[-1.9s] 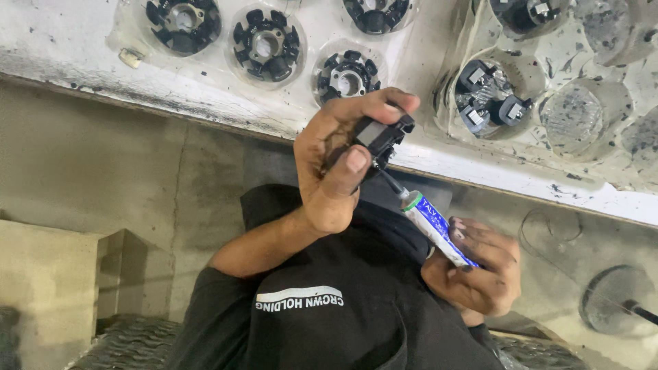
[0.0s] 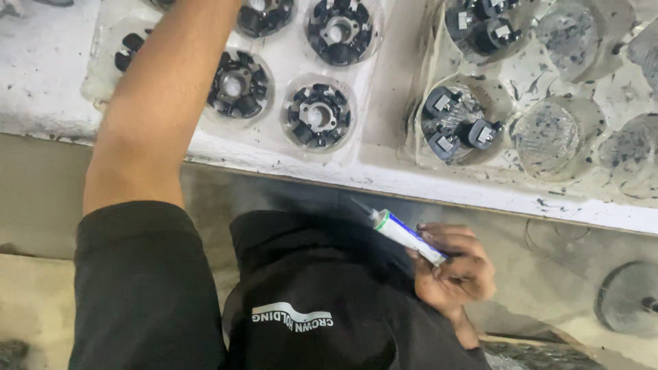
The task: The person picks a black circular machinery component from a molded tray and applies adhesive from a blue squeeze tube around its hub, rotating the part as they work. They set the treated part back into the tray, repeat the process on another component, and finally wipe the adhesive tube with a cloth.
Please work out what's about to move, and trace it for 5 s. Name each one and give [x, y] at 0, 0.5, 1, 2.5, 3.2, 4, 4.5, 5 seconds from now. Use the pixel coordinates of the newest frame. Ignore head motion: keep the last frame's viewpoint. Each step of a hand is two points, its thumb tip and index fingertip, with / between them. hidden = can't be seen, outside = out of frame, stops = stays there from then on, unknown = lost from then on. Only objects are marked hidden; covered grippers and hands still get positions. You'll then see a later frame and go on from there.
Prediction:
blue and white adhesive tube: [405, 235] [416, 232] [466, 224] [414, 250] [419, 244] [421, 244] [434, 248] [405, 244]
black circular stator: hidden hidden outside [333, 188] [333, 175] [344, 175] [325, 159] [334, 185]
right hand: [415, 246]/[447, 266] [429, 244]/[459, 262] [468, 243]/[491, 255] [426, 255]/[447, 284] [440, 249]/[457, 283] [444, 250]/[458, 277] [434, 252]/[475, 282] [421, 261]/[436, 282]

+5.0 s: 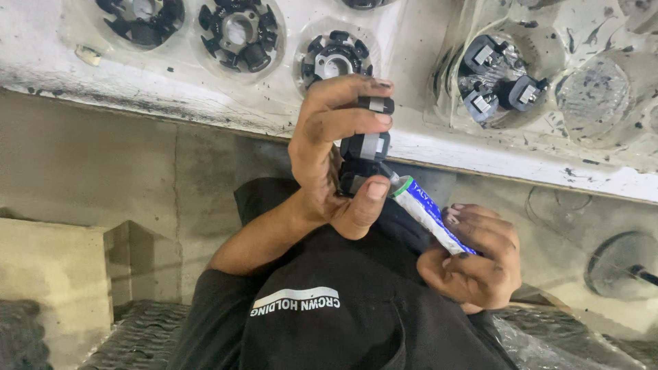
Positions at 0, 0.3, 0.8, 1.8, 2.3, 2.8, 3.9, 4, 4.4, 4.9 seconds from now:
blue and white adhesive tube: [427, 213] [417, 212] [415, 214] [432, 173] [433, 178] [457, 181] [442, 206] [442, 209] [436, 206] [439, 204]
black circular stator: hidden hidden hidden hidden outside hidden [355, 146] [362, 144] [364, 152] [368, 136]
left hand: [384, 178]/[373, 114] [377, 174]/[366, 112] [370, 171]/[361, 115] unknown
right hand: [443, 230]/[460, 252] [441, 228]/[451, 256] [434, 227]/[448, 262] [438, 188]/[465, 205] [439, 194]/[467, 210] [449, 198]/[479, 219] [444, 210]/[478, 245] [446, 212]/[478, 246] [457, 206]/[467, 248] [467, 202]/[469, 246]

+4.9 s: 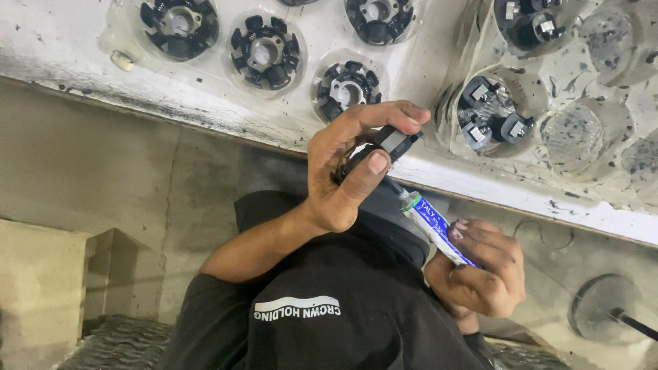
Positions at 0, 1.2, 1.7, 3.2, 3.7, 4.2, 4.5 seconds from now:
blue and white adhesive tube: [434, 226] [441, 225] [438, 224] [425, 182] [415, 182] [408, 184] [409, 183]
black circular stator: [378, 154] [372, 149] [371, 149] outside outside stops
black circular stator: hidden hidden hidden hidden hidden outside [373, 36]
left hand: [381, 159]/[401, 132] [334, 129]/[376, 117] [335, 125]/[377, 113] outside unknown
right hand: [460, 225]/[461, 267] [465, 223]/[475, 259] [455, 222]/[470, 260] [426, 193]/[451, 209] [419, 194]/[443, 209] [414, 197]/[437, 211] [414, 197]/[437, 210]

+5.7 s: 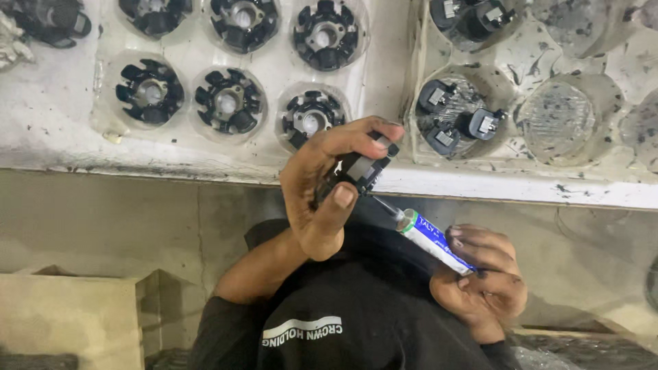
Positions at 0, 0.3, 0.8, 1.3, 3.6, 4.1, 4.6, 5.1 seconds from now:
blue and white adhesive tube: [430, 239] [430, 236] [431, 235] [439, 238] [482, 149] [612, 51] [464, 16] [347, 64]
black circular stator: [358, 170] [361, 175] [363, 165] [364, 165] hidden outside stops
left hand: [350, 188]/[370, 152] [361, 185]/[379, 153] [358, 173]/[381, 144] [339, 163]/[367, 137] unknown
right hand: [442, 247]/[478, 270] [438, 249]/[464, 269] [452, 241]/[466, 270] [455, 237]/[471, 274] [494, 160]/[541, 184] [633, 95]/outside [556, 61]/[616, 44] [619, 71]/outside

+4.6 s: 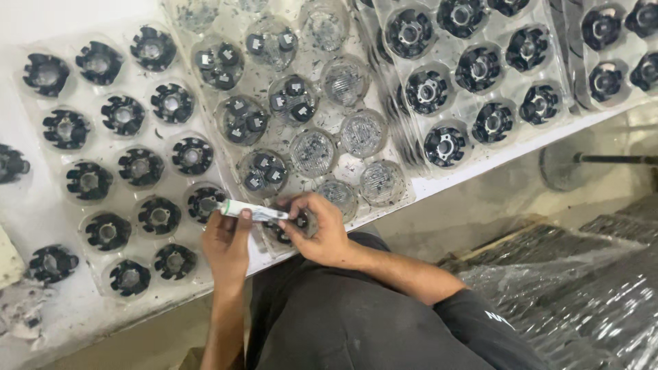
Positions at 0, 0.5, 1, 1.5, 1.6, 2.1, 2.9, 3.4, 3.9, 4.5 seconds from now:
blue and white adhesive tube: [250, 212] [228, 205] [233, 204] [203, 180] [257, 174] [389, 155] hidden hidden hidden hidden
left hand: [246, 213]/[241, 213] [233, 202]/[224, 200] [235, 206]/[224, 198] [212, 192]/[211, 183] [262, 181]/[259, 170] [402, 138]/[392, 147] unknown
right hand: [286, 222]/[298, 214] [313, 211]/[324, 208] [330, 204]/[339, 202] [534, 125]/[553, 123] [579, 110]/[600, 107] [641, 93]/outside outside outside outside outside

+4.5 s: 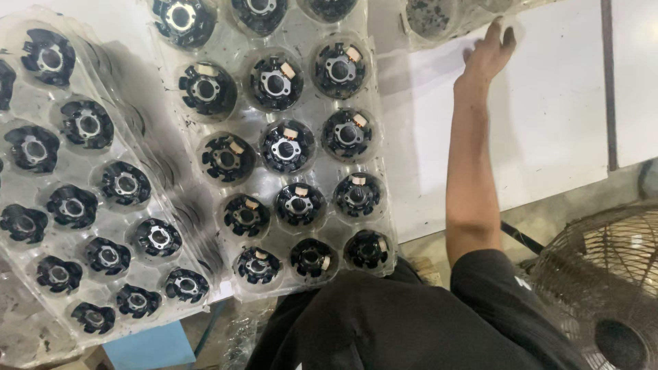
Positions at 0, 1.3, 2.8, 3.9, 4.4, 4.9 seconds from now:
mostly empty clear molded tray: [458, 10] hidden hidden outside stops
clear molded tray full of stators: [285, 144] [354, 130] [384, 129] [512, 142] [607, 110] outside
left hand: [22, 315]/outside [37, 292]/[3, 297] [227, 49]/[229, 35] [384, 170]/[363, 168] [520, 165]/[473, 164] [531, 167]/[534, 142]
right hand: [510, 2]/outside [328, 271]/[324, 263] [461, 257]/[435, 235] [653, 234]/[614, 204] [547, 242]/[551, 230] [609, 171]/[599, 177]

